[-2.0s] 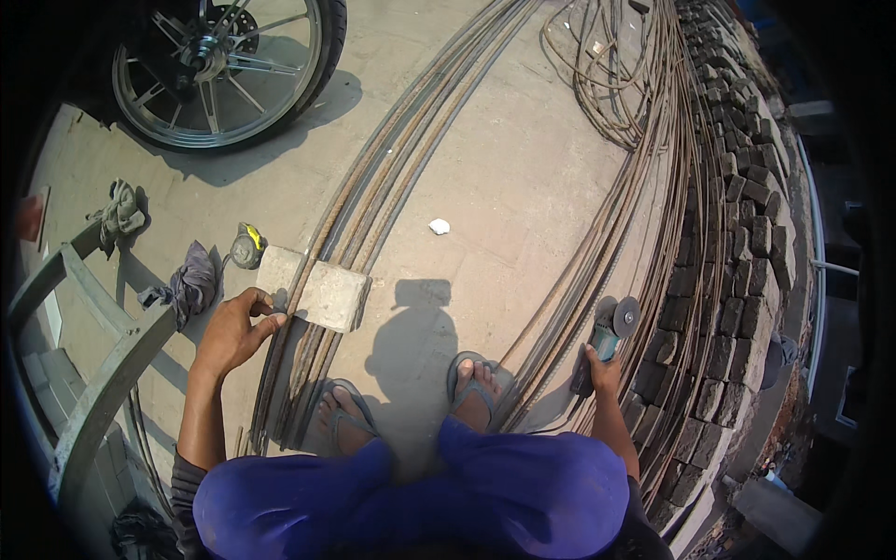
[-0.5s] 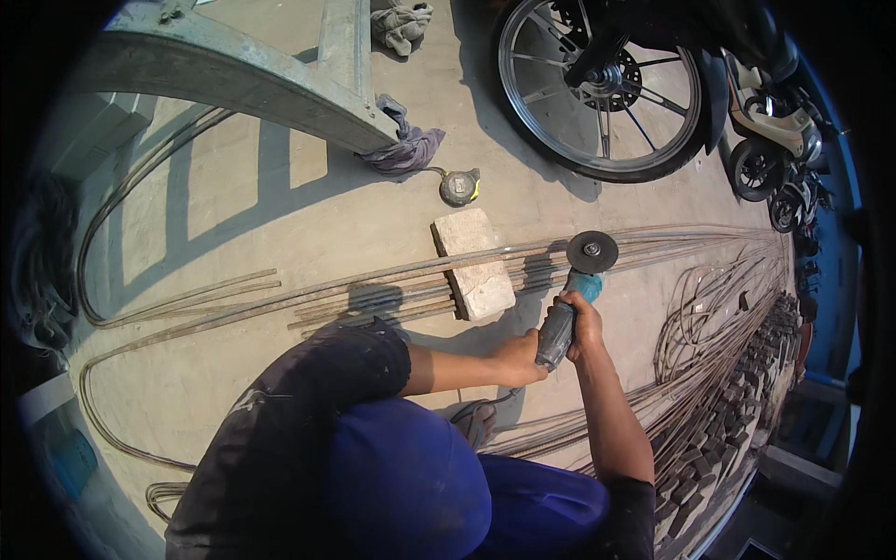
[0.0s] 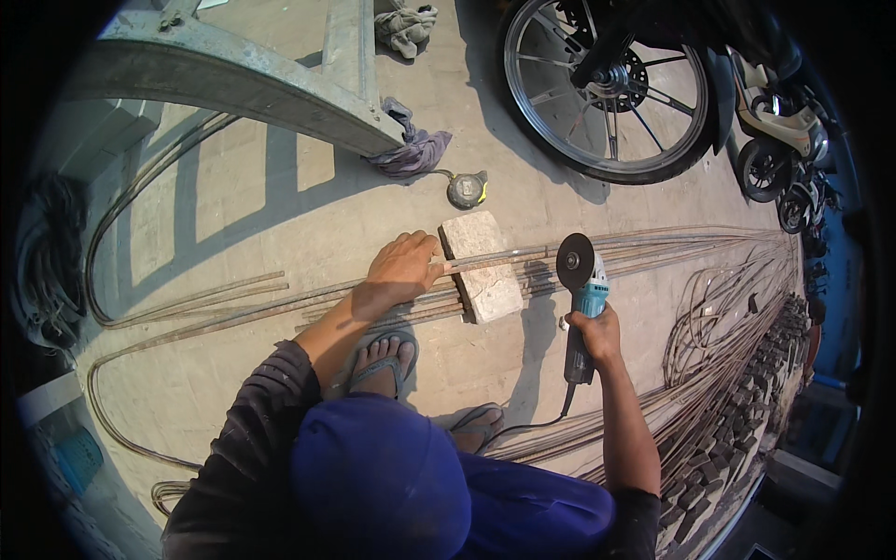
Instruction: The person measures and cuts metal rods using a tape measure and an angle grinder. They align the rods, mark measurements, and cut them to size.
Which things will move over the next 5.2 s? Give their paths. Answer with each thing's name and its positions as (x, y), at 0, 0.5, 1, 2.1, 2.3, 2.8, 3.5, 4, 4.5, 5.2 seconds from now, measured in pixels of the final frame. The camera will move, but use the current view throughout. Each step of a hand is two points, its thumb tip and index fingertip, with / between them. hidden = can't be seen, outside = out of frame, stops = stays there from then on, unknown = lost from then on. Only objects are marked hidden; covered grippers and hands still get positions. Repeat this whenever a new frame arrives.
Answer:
teal angle grinder: (588, 304) (558, 301) (558, 298) (558, 299) (559, 299) (612, 310) (558, 304) (554, 297) (554, 302) (554, 304)
left hand: (453, 269)/(441, 260) (426, 281)/(407, 278) (424, 282)/(405, 277) (424, 283)/(406, 279) (423, 285)/(405, 278) (515, 318)/(526, 306) (435, 280)/(425, 263) (440, 274)/(424, 278) (438, 278)/(421, 268) (436, 266)/(419, 271)
right hand: (570, 316)/(579, 310) (545, 318)/(561, 307) (543, 317)/(562, 303) (543, 319)/(563, 305) (545, 319)/(562, 306) (592, 318)/(599, 315) (544, 322)/(560, 311) (540, 317)/(559, 306) (539, 320)/(560, 307) (539, 324)/(559, 309)

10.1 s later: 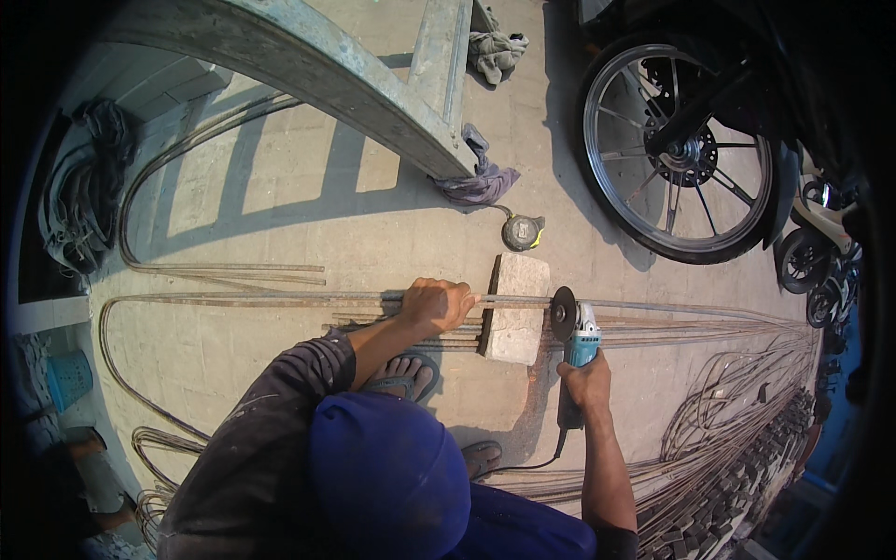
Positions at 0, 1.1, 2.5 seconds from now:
teal angle grinder: hidden (585, 332) (582, 351)

